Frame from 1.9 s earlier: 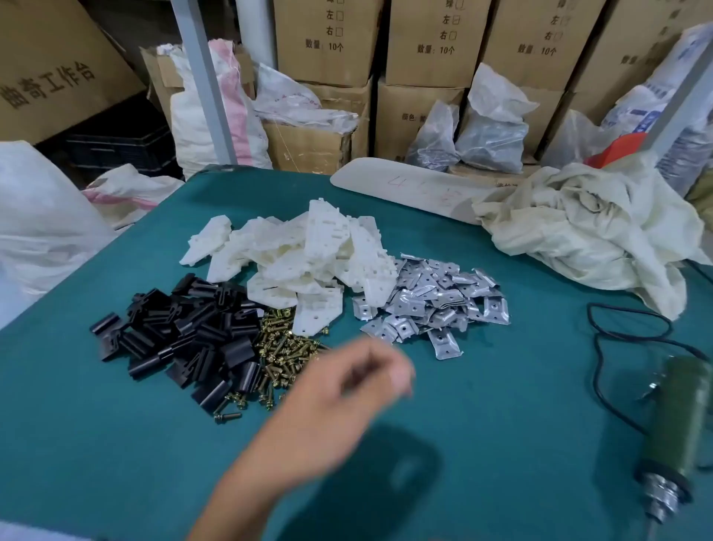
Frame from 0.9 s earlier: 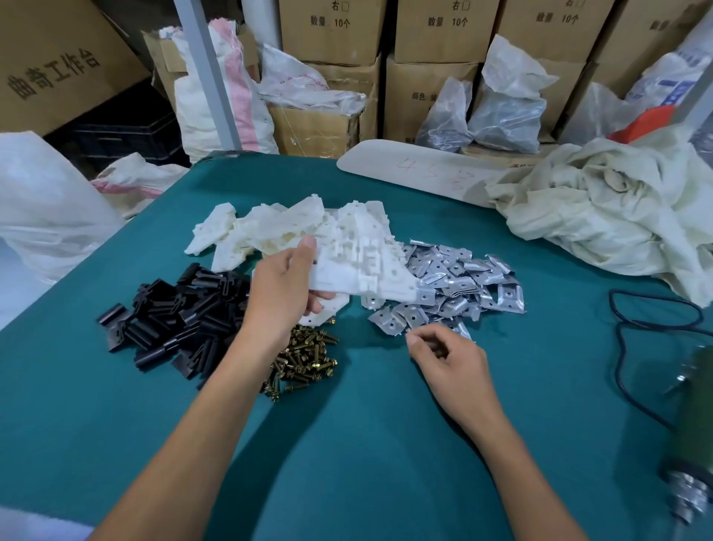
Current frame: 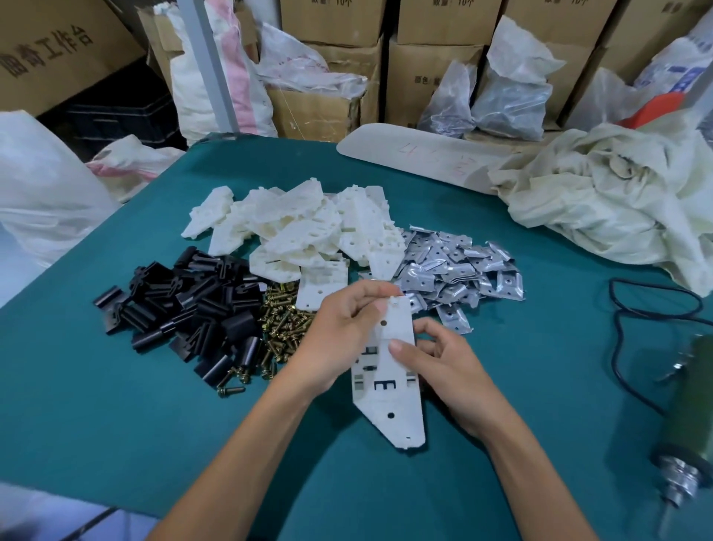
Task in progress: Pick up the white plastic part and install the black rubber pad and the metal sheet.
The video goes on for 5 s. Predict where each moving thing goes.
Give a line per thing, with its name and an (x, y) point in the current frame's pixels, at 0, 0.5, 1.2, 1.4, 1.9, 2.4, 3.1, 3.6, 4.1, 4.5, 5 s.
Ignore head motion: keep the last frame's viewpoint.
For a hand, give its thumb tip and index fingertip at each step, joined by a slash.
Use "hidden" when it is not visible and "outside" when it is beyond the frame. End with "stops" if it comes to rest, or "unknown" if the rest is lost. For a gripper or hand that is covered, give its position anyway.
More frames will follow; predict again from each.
white plastic plate: (389, 374) (379, 381) (379, 382) (379, 382) (383, 385) (385, 381) (403, 375) (405, 378) (405, 381) (408, 383) (394, 356)
black rubber pad: hidden hidden hidden (256, 286) (410, 320) (438, 322) (432, 333) (416, 330) (417, 335) (421, 336) (399, 308)
black rubber pad: hidden hidden hidden hidden (398, 349) (357, 299) (351, 301) (351, 301) (347, 302) (353, 309) (441, 370)
left hand: (381, 303)/(398, 292) (381, 322)/(387, 311) (257, 309)/(263, 284) (258, 291)/(263, 275) (405, 331)/(407, 308) (386, 320)/(362, 314) (404, 338)/(393, 321) (410, 342)/(395, 319) (415, 345)/(397, 314) (418, 345)/(405, 320) (391, 326)/(381, 310)
right hand: (388, 343)/(393, 338) (385, 343)/(409, 317) (392, 341)/(403, 323) (395, 338)/(403, 323) (412, 330)/(409, 306) (436, 321)/(452, 320) (436, 330)/(426, 315) (419, 324)/(423, 312) (361, 293)/(342, 289) (354, 309)/(347, 296) (451, 365)/(435, 356)

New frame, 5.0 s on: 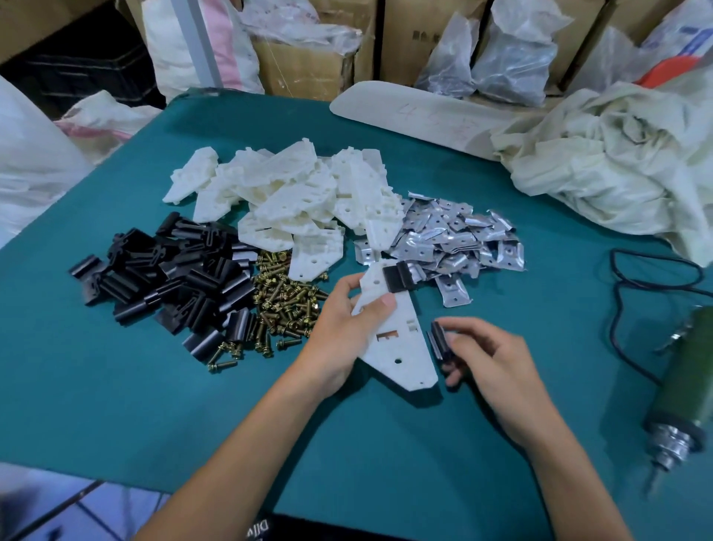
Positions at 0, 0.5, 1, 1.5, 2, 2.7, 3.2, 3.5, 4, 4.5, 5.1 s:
white plastic plate: (392, 327) (393, 327) (394, 331) (403, 343) (441, 388) (438, 389) (420, 384) (422, 385) (415, 376) (409, 374) (408, 374)
black rubber pad: (398, 278) (396, 277) (398, 281) (415, 293) (462, 340) (457, 339) (450, 336) (455, 335) (460, 326) stops
black rubber pad: (440, 341) (428, 349) (421, 363) (430, 382) (466, 439) (469, 434) (451, 430) (451, 430) (437, 428) (427, 425) (429, 426)
silver metal sheet: (381, 275) (381, 275) (381, 275) (381, 275) (381, 275) (364, 278) (421, 327) (430, 330) (435, 325) stops
left hand: (390, 297)/(378, 280) (390, 296)/(375, 278) (393, 299)/(376, 277) (407, 310)/(390, 279) (446, 335)/(427, 306) (374, 286)/(348, 246) (417, 343)/(412, 267) (431, 346)/(427, 273) (429, 337)/(417, 294) (418, 331)/(415, 347) (419, 327)/(410, 348)
right hand: (450, 336)/(434, 327) (431, 343)/(426, 335) (414, 352)/(420, 340) (425, 336)/(434, 336) (471, 330)/(477, 317) (469, 327)/(472, 318) (465, 327)/(448, 321) (464, 327)/(447, 316) (457, 327)/(456, 312) stops

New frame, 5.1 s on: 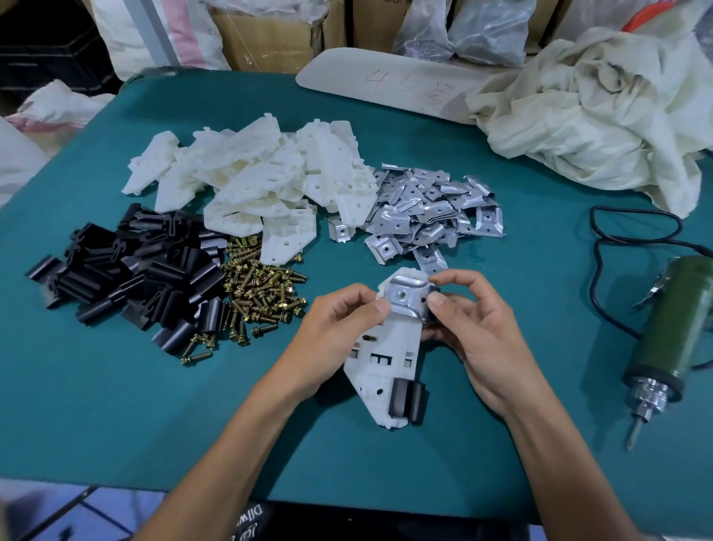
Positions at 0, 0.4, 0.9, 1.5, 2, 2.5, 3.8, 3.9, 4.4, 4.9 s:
white plastic plate: (385, 350) (382, 351) (387, 350) (396, 352) (400, 355) (410, 354) (414, 346) (415, 346) (414, 347) (409, 304)
black rubber pad: (431, 299) (422, 297) (423, 295) (430, 294) (437, 295) (444, 296) (429, 299) (430, 299) (428, 299) (444, 251)
black rubber pad: (408, 400) (408, 400) (413, 399) (421, 400) (424, 404) (436, 400) (440, 384) (441, 385) (441, 381) (449, 339)
silver metal sheet: (408, 298) (399, 299) (399, 300) (406, 297) (406, 298) (419, 302) (408, 296) (408, 296) (407, 298) (419, 250)
silver metal sheet: (341, 229) (341, 229) (341, 229) (341, 229) (341, 229) (345, 231) (405, 374) (412, 377) (415, 380) (418, 342)
left hand: (392, 302)/(385, 325) (376, 311)/(365, 314) (385, 314)/(377, 320) (390, 302)/(377, 323) (391, 302)/(389, 325) (357, 229)/(319, 213) (414, 400)/(422, 322) (419, 400)/(428, 322) (419, 406)/(424, 335) (417, 368)/(404, 300)
right hand: (431, 298)/(429, 285) (420, 297)/(418, 279) (420, 293)/(417, 279) (425, 293)/(426, 283) (429, 296)/(428, 282) (436, 293)/(446, 278) (454, 378)/(440, 365) (450, 379)/(437, 367) (444, 378)/(434, 367) (431, 348)/(452, 330)

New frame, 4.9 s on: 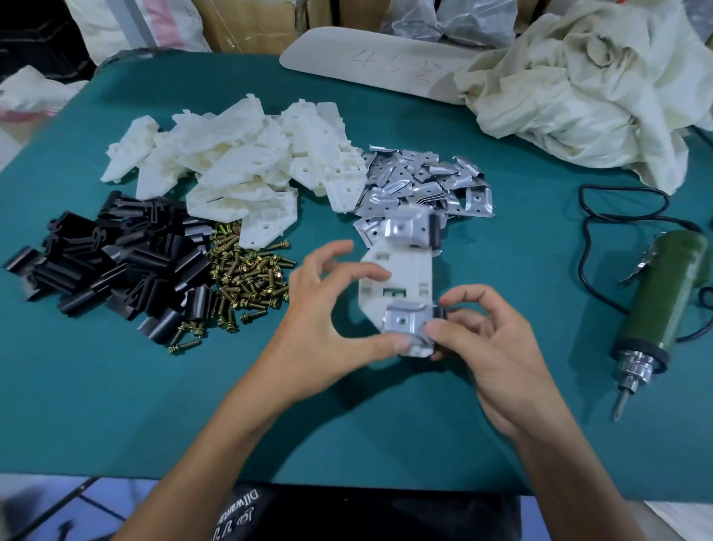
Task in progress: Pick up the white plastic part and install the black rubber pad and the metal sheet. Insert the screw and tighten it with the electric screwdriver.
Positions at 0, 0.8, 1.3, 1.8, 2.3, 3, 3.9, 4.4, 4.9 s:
white plastic plate: (398, 283) (387, 244) (385, 252) (400, 292) (380, 301) stops
black rubber pad: (433, 231) (426, 196) (417, 208) (378, 271) (342, 330) stops
black rubber pad: (439, 318) (428, 277) (426, 280) (444, 298) (426, 332) hidden (427, 332) stops
silver metal sheet: (407, 229) (398, 190) (392, 202) hidden hidden hidden hidden hidden hidden
silver metal sheet: (408, 321) (400, 283) (400, 285) (429, 290) hidden hidden hidden hidden hidden
left hand: (407, 347)/(394, 280) (384, 285)/(377, 234) (384, 281)/(378, 236) (389, 288)/(383, 264) (350, 243)/(357, 243) (276, 258)/(283, 248) (341, 298)/(348, 290) (345, 297)/(356, 285) (378, 329)/(373, 262)
right hand: (421, 329)/(442, 308) (425, 285)/(425, 260) (424, 289)/(425, 264) (445, 295)/(427, 286) (421, 246)/(415, 238) (287, 265)/(279, 262) (455, 281)/(438, 278) (430, 305)/(416, 292) (426, 298)/(429, 298)

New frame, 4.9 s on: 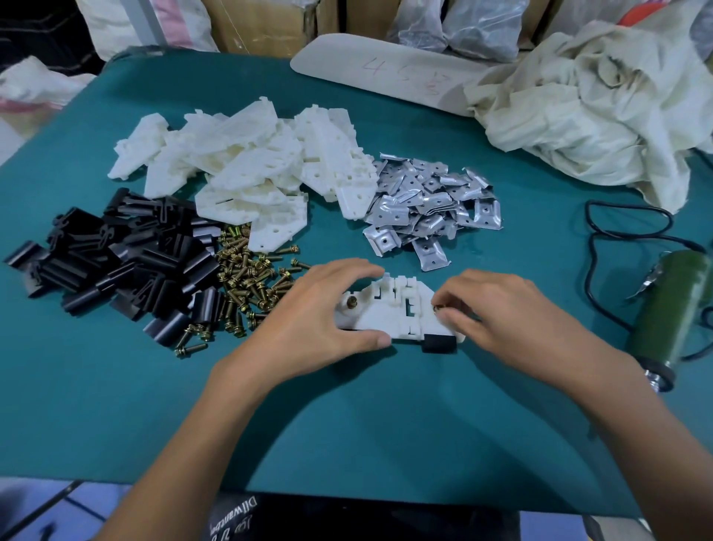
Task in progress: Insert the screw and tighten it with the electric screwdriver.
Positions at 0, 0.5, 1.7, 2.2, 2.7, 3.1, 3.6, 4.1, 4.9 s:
white plastic plate: (399, 310) (404, 310) (426, 309) (422, 312) (417, 311) (417, 309) (414, 308) (415, 308) (415, 319)
black rubber pad: (439, 344) (440, 342) (456, 341) (454, 341) (453, 340) (452, 339) (451, 339) (451, 338) (452, 353)
brass screw: (437, 308) (439, 308) (449, 305) (448, 306) (448, 305) (452, 306) (449, 307) (448, 306) (449, 319)
green electric screwdriver: (668, 317) (668, 317) (699, 254) (677, 164) (612, 151) (613, 144) (596, 147) (597, 148) (566, 153)
left hand: (389, 338)/(385, 270) (401, 341)/(391, 273) (431, 343)/(408, 266) (431, 342)/(409, 268) (430, 342)/(408, 267) (431, 343)/(407, 267) (430, 344)/(409, 267) (431, 342)/(406, 269) (431, 349)/(410, 280)
right hand: (437, 309)/(439, 309) (476, 285)/(497, 296) outside/(657, 228) (617, 139)/(578, 180) (515, 158)/(485, 169) (512, 168)/(516, 199) (496, 174)/(506, 201) (496, 174)/(503, 194) (470, 187)/(489, 211)

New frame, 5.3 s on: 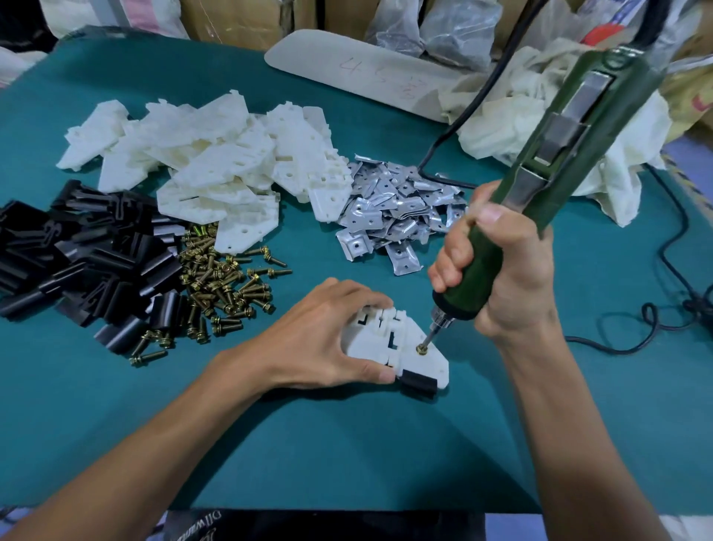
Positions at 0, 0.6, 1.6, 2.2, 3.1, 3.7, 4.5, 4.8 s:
white plastic plate: (389, 345) (362, 317) (391, 342) (388, 336) (385, 328) (385, 328) (380, 317) (380, 312)
black rubber pad: hidden (343, 374) (420, 314) (416, 305) (411, 295) (412, 295) (407, 284) (404, 279)
black rubber pad: (418, 384) (406, 314) hidden hidden hidden hidden hidden hidden
brass screw: hidden hidden (424, 338) (424, 335) (418, 327) (418, 327) (413, 311) (410, 304)
brass screw: (421, 349) (384, 292) hidden hidden hidden hidden hidden hidden
green electric screwdriver: (543, 184) (613, 176) (607, 186) (577, 179) (576, 164) (568, 158) (538, 306) (526, 317)
left hand: (395, 373)/(390, 302) (394, 330)/(337, 287) (415, 367)/(389, 304) (414, 357)/(387, 300) (413, 346)/(383, 292) (412, 345)/(382, 292) (409, 338)/(378, 286) (408, 334)/(377, 279)
right hand: (470, 209)/(473, 220) (586, 136)/(556, 176) (509, 183)/(514, 214) (482, 193)/(494, 215) (465, 171)/(478, 204) (461, 171)/(476, 202) (512, 285)/(523, 308) (506, 302)/(529, 315)

